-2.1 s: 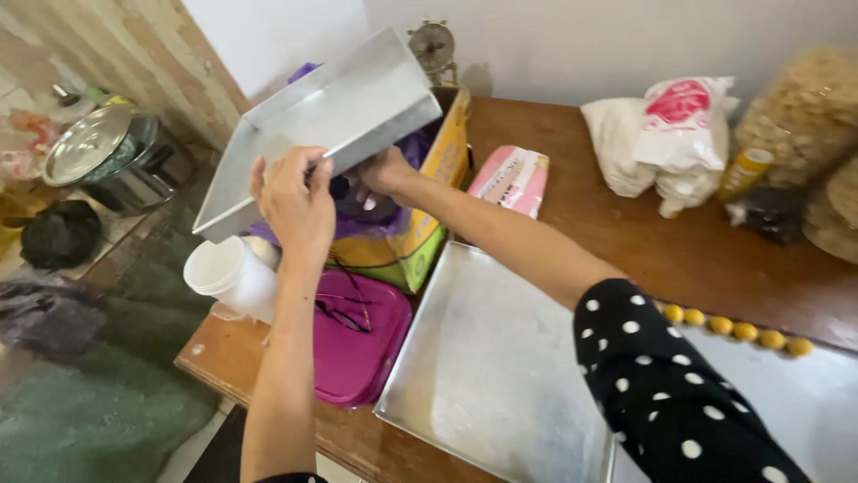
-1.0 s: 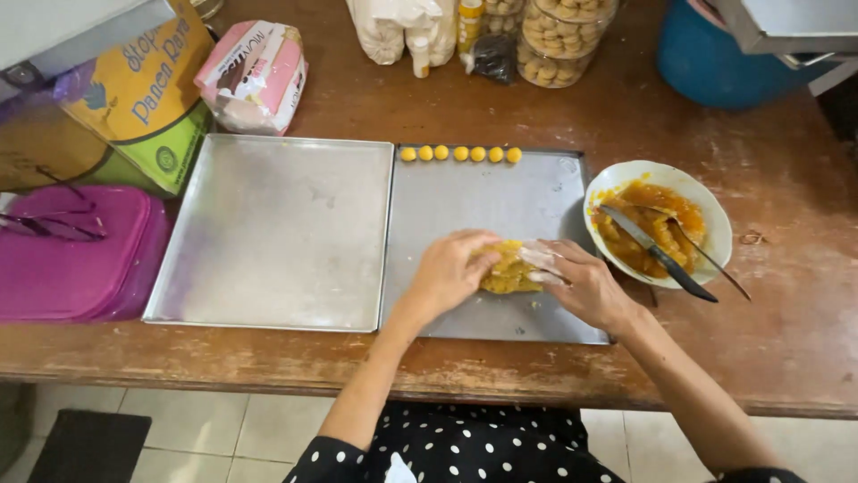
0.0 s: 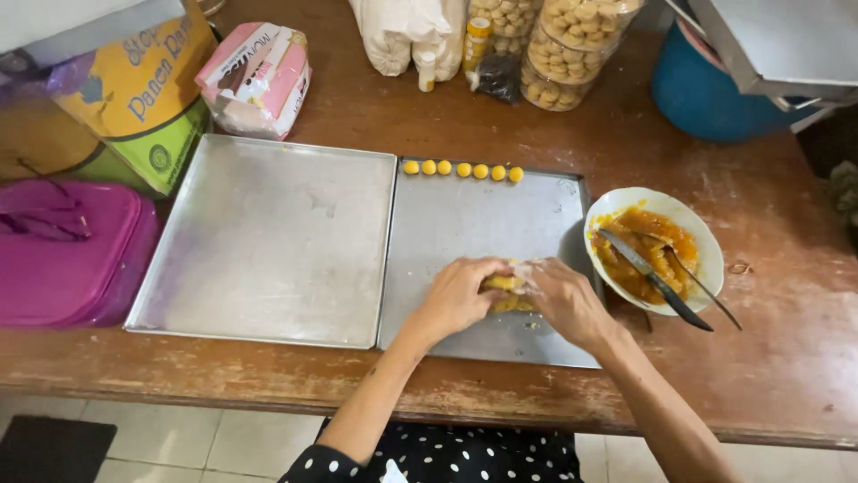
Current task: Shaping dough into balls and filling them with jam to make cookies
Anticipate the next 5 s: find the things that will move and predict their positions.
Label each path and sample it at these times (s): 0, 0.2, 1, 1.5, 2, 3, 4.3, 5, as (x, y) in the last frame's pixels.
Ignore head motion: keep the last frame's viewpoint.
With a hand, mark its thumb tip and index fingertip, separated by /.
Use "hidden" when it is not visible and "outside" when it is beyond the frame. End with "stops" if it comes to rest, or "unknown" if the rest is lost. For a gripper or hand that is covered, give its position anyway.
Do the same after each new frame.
large lump of yellow dough: (508, 291) (517, 284) (529, 288) (531, 289) (537, 292) (550, 288) stops
small piece of yellow dough: hidden hidden hidden hidden hidden (538, 265) (548, 281) (526, 265)
left hand: (506, 293)/(514, 279) (509, 307)/(508, 297) (494, 296)/(507, 271) (516, 301)/(515, 294) (523, 291)/(538, 260) (528, 249)/(542, 245) (556, 293)/(565, 259) (531, 269)/(536, 254)
right hand: (515, 292)/(511, 280) (512, 326)/(512, 298) (555, 306)/(554, 281) (554, 302)/(542, 270) (540, 306)/(534, 274) (540, 326)/(543, 278) (561, 279)/(563, 278) (556, 289)/(558, 283)

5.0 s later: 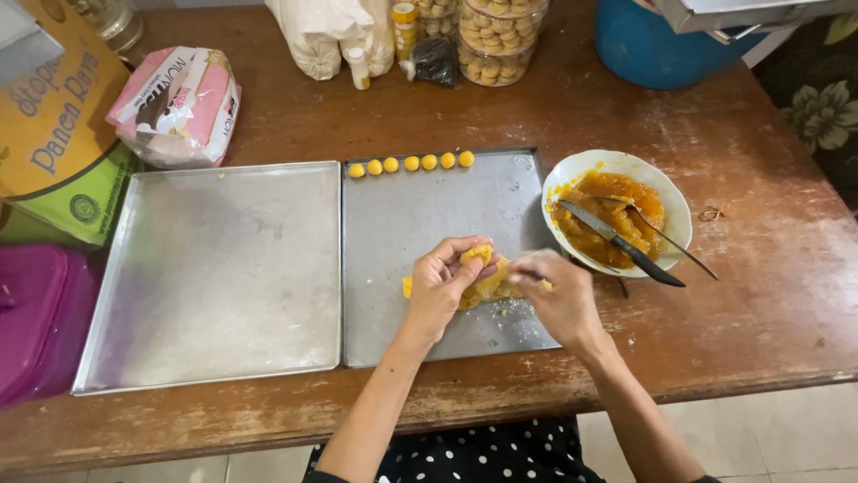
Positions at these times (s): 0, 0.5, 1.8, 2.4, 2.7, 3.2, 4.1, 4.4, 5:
small piece of yellow dough: (477, 255) (494, 259) (470, 253) (416, 239) (422, 239) (429, 242) (508, 256) (510, 258) (497, 259)
black-handled knife: (618, 241) (618, 241) (618, 241) (618, 241) (618, 241) (618, 241) (611, 241) (612, 222) (628, 275)
left hand: (482, 259)/(485, 242) (493, 269)/(499, 230) (474, 252)/(480, 234) (418, 237)/(422, 217) (415, 236)/(425, 217) (430, 239)/(435, 218) (521, 262)/(520, 240) (523, 266)/(522, 244) (503, 261)/(508, 247)
right hand: (513, 275)/(513, 268) (500, 258)/(502, 251) (538, 292)/(535, 280) (453, 288)/(432, 275) (453, 309)/(443, 271) (461, 297)/(459, 267) (624, 275)/(631, 248) (661, 235)/(635, 228) (660, 287)/(658, 289)

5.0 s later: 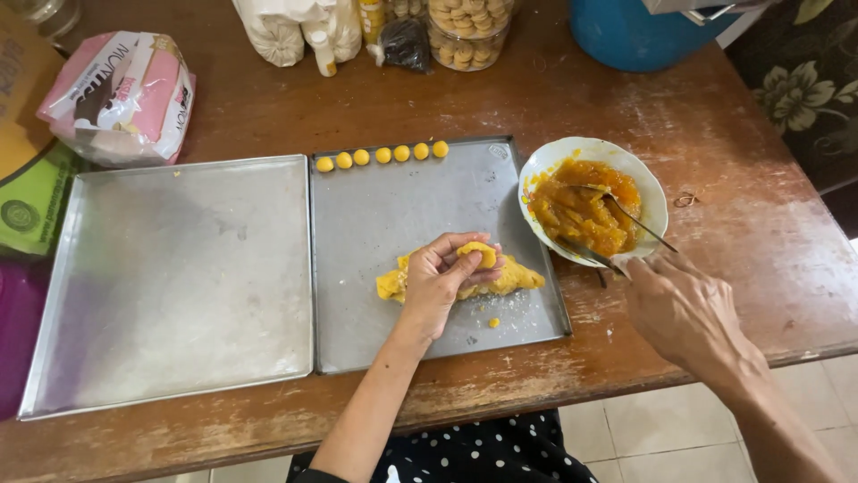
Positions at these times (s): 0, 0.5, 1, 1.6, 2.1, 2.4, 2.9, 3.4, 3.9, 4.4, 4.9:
small piece of yellow dough: (476, 254) (478, 252) (478, 252) (481, 252) (493, 247) (487, 241) (476, 241) (482, 254) (474, 257) (476, 272) (460, 260)
black-handled knife: (610, 264) (615, 257) (618, 262) (597, 264) (565, 260) (570, 257) (593, 235) (580, 251) stops
left hand: (483, 256)/(487, 241) (482, 256)/(489, 239) (482, 255)/(490, 238) (487, 256)/(493, 235) (476, 244)/(492, 231) (472, 242)/(485, 231) (474, 245)/(481, 227) (483, 257)/(488, 233) (463, 268)/(464, 236) (470, 263)/(478, 250) (463, 264)/(468, 234)
right hand: (641, 276)/(640, 278) (642, 266)/(626, 253) (650, 270)/(643, 273) (633, 275)/(605, 257) (588, 279)/(576, 262) (597, 275)/(585, 266) (610, 255)/(605, 236) (500, 271)/(501, 254) (487, 261)/(487, 251) (476, 279)/(475, 242) (463, 276)/(461, 258)

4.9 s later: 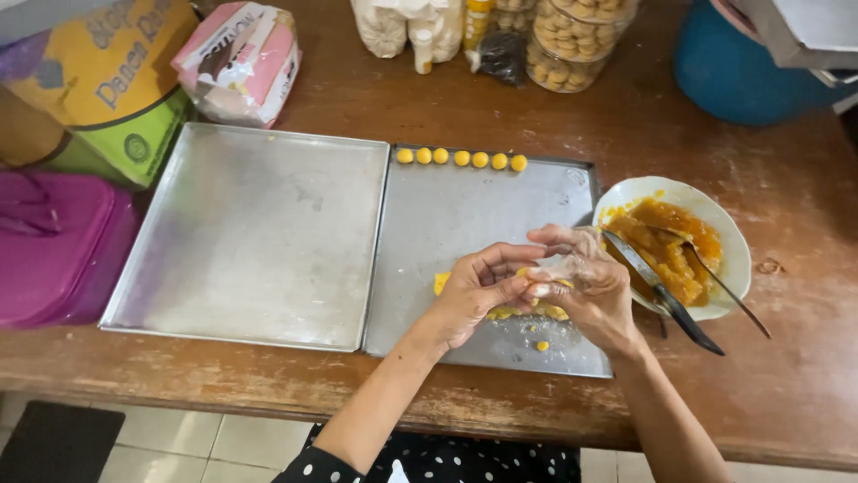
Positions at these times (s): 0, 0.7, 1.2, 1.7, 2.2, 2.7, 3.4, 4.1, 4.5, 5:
small piece of yellow dough: (528, 275) (532, 285) (529, 284) (519, 280) (505, 275) (496, 272) (502, 264) (500, 273) (505, 283) (509, 274)
left hand: (531, 279)/(540, 251) (522, 275)/(539, 272) (529, 290)/(539, 270) (513, 274)/(534, 262) (497, 262)/(517, 260) (487, 264)/(506, 255) (497, 264)/(509, 245) (507, 271)/(519, 259) (513, 280)/(517, 274) (509, 278)/(522, 258)
right hand: (528, 291)/(531, 273) (534, 298)/(531, 277) (530, 301)/(524, 272) (571, 263)/(555, 259) (510, 309)/(513, 273) (526, 289)/(527, 293) (524, 285)/(524, 260) (542, 302)/(536, 294) (533, 307)/(533, 304) (541, 297)/(535, 290)

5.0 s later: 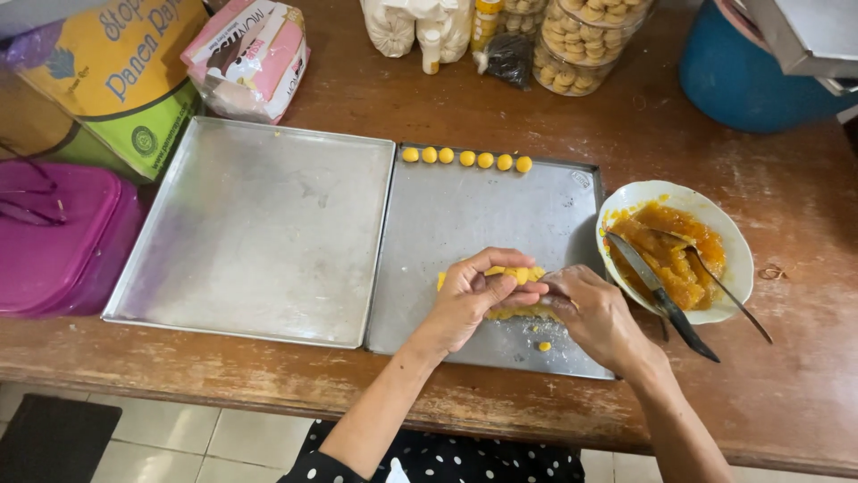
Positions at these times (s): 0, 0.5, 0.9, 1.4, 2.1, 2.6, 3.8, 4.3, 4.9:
small piece of yellow dough: (516, 275) (520, 277) (527, 282) (529, 287) hidden hidden (476, 295) (484, 306) (518, 298)
left hand: (517, 279)/(530, 260) (523, 280)/(533, 260) (530, 289)/(534, 260) (523, 286)/(528, 267) (469, 228)/(543, 225) (475, 221)/(549, 222) (417, 222)/(487, 203) (445, 228)/(506, 216) (503, 281)/(528, 283)
right hand: (548, 300)/(542, 292) (562, 293)/(554, 297) (541, 294)/(543, 286) (525, 306)/(522, 282) (492, 351)/(469, 267) (488, 385)/(456, 301) (505, 353)/(478, 286) (526, 363)/(483, 307) (498, 318)/(506, 274)

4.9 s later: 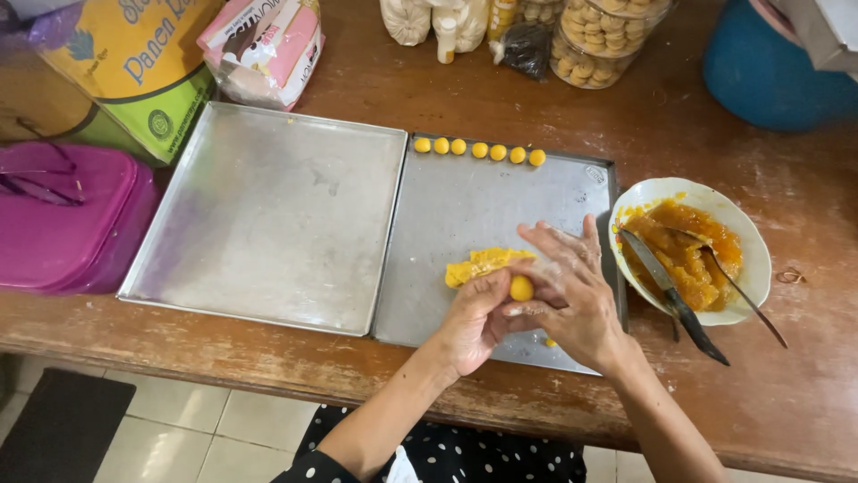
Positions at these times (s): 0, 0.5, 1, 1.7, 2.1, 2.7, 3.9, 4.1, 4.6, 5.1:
small piece of yellow dough: (521, 287) (509, 295) (496, 303) (574, 166) (562, 154) stops
small piece of yellow dough: hidden hidden hidden hidden hidden hidden (552, 262) (540, 268) (521, 267) (526, 276)
left hand: (508, 271)/(534, 275) (452, 255)/(509, 236) (464, 246)/(531, 242) (475, 260)/(504, 247) (454, 256)/(477, 245) (451, 260)/(473, 248) (511, 272)/(523, 243) (540, 267)/(549, 240) (543, 269)/(554, 254) (535, 274)/(548, 242)
right hand: (502, 308)/(512, 264) (469, 403)/(451, 311) (497, 325)/(486, 278) (561, 197)/(568, 168) (560, 176)/(553, 154) (562, 168)/(552, 150) (544, 278)/(542, 257) (532, 283)/(547, 266) (533, 280)/(541, 246) (535, 271)/(531, 268)

